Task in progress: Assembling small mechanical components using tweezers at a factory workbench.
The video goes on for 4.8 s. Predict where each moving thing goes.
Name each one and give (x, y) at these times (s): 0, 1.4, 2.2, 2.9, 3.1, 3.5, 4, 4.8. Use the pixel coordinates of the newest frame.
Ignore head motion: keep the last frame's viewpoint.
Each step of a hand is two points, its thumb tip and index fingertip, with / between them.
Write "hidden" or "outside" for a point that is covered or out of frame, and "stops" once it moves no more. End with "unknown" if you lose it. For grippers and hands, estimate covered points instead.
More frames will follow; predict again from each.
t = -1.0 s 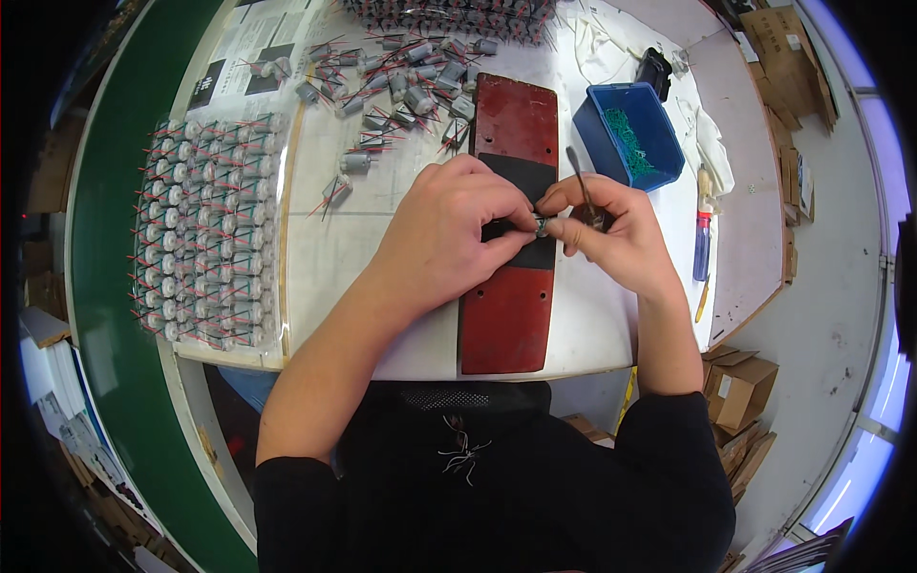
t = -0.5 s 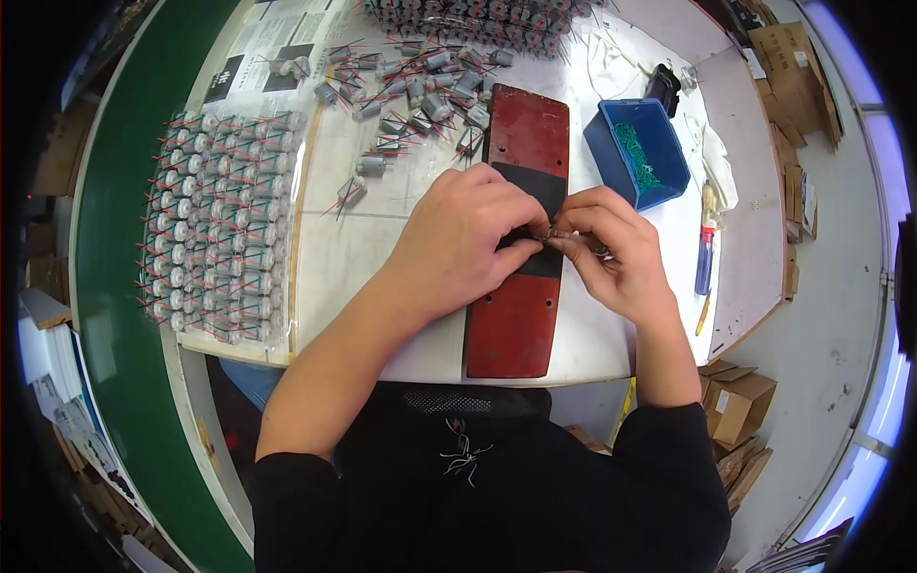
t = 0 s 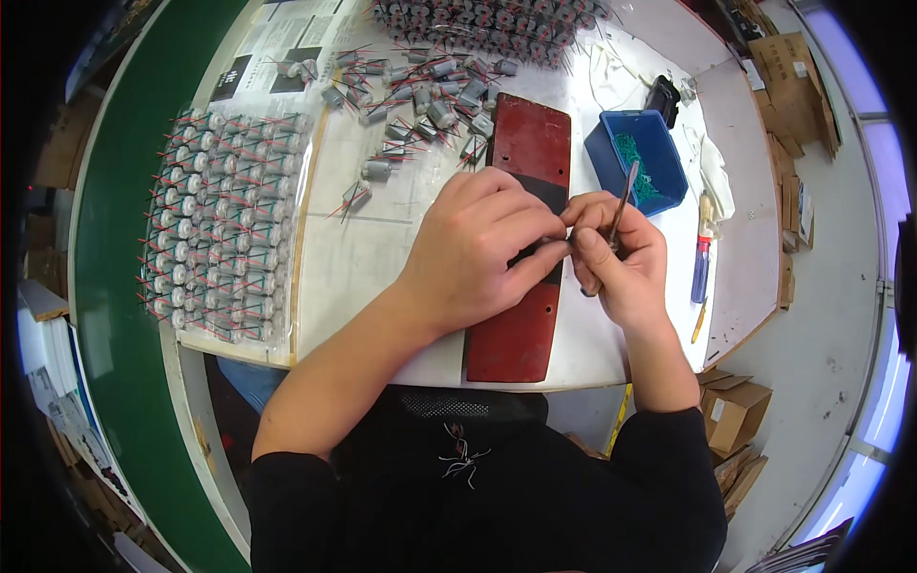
thin metal hand tool: (620, 209) (591, 208) (591, 211) (598, 199) hidden hidden hidden hidden
small silver motor with wires: hidden (545, 241) (540, 242) (543, 239) (545, 240) (546, 238) (544, 235) (530, 186)
left hand: (549, 248)/(550, 232) (524, 253)/(529, 238) (536, 250)/(532, 233) (544, 251)/(548, 228) (542, 249)/(545, 230) (544, 250)/(546, 224) (543, 248)/(546, 223) (530, 198)/(530, 165)
right hand: (577, 231)/(576, 228) (554, 237)/(558, 230) (555, 236)/(563, 231) (565, 227)/(574, 232) (589, 226)/(599, 245) (560, 232)/(589, 247) (555, 232)/(587, 249) (648, 155)/(655, 150)

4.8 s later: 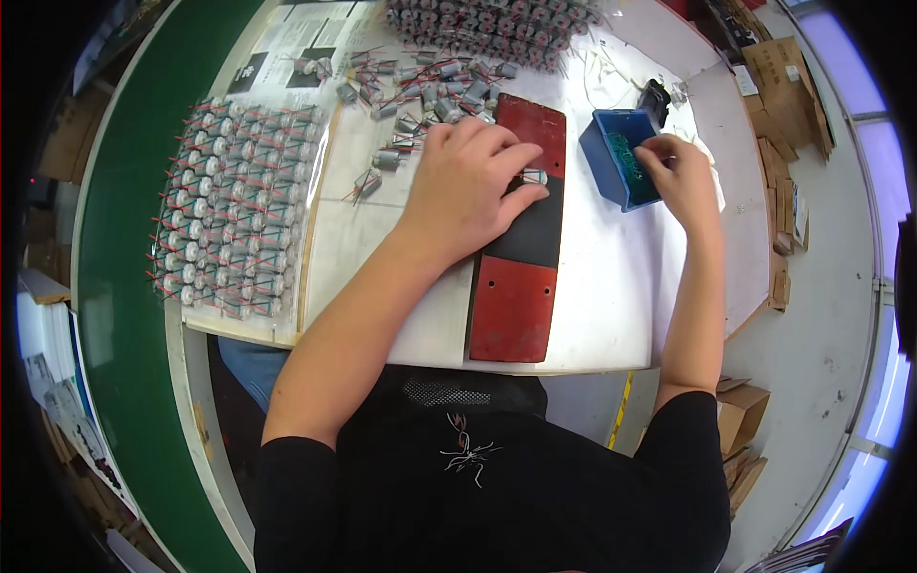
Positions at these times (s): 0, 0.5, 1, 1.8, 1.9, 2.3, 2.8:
thin metal hand tool: hidden hidden (693, 174) (624, 207) (621, 206) (579, 202) (577, 211)
small silver motor with wires: (367, 185) (444, 204) (535, 231) (545, 228) (545, 230) (544, 236) (542, 239)
left hand: (533, 189)/(532, 160) (433, 197)/(439, 164) (530, 243)/(540, 196) (547, 229)/(549, 220) (545, 229)/(545, 218) (526, 246)/(530, 233) (526, 245)/(530, 235)
right hand: (642, 154)/(649, 151) (633, 163)/(639, 157) (644, 168)/(644, 171) (568, 223)/(567, 213) (568, 218)/(567, 211) (554, 230)/(557, 228) (553, 237)/(561, 229)

